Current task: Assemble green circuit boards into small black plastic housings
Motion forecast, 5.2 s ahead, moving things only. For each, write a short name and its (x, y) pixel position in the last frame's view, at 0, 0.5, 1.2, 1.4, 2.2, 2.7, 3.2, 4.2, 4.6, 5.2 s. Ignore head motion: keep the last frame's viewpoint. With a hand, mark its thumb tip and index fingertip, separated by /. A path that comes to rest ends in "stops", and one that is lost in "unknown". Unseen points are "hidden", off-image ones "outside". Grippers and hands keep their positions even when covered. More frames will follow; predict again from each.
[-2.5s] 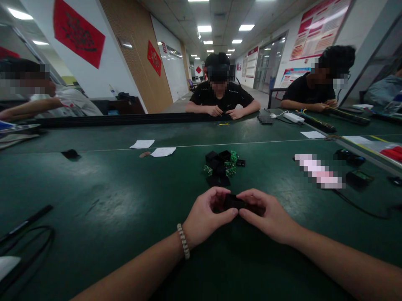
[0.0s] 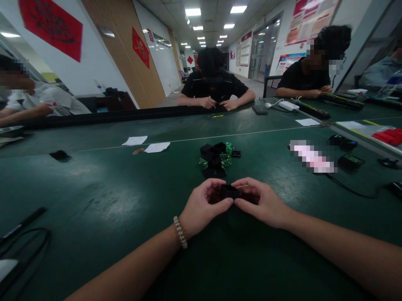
left hand: (232, 202)/(227, 185) (232, 202)/(227, 185) (232, 202)/(227, 185) (232, 202)/(227, 185) (231, 201)/(225, 183) (230, 196)/(225, 189) (223, 192)/(223, 184) stops
right hand: (235, 203)/(230, 188) (235, 203)/(231, 188) (236, 203)/(230, 189) (235, 204)/(230, 189) (237, 200)/(236, 177) (238, 193)/(239, 176) (239, 196)/(237, 183) (238, 193)/(233, 178) stops

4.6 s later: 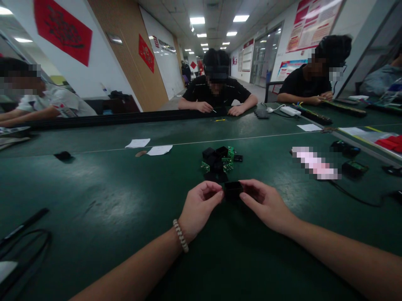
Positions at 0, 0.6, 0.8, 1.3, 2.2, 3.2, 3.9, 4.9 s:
left hand: (224, 193)/(223, 191) (224, 194)/(224, 191) (225, 196)/(224, 192) (227, 199)/(225, 193) (227, 198)/(226, 194) (227, 199)/(224, 193) (227, 202)/(225, 194) (227, 203)/(226, 195)

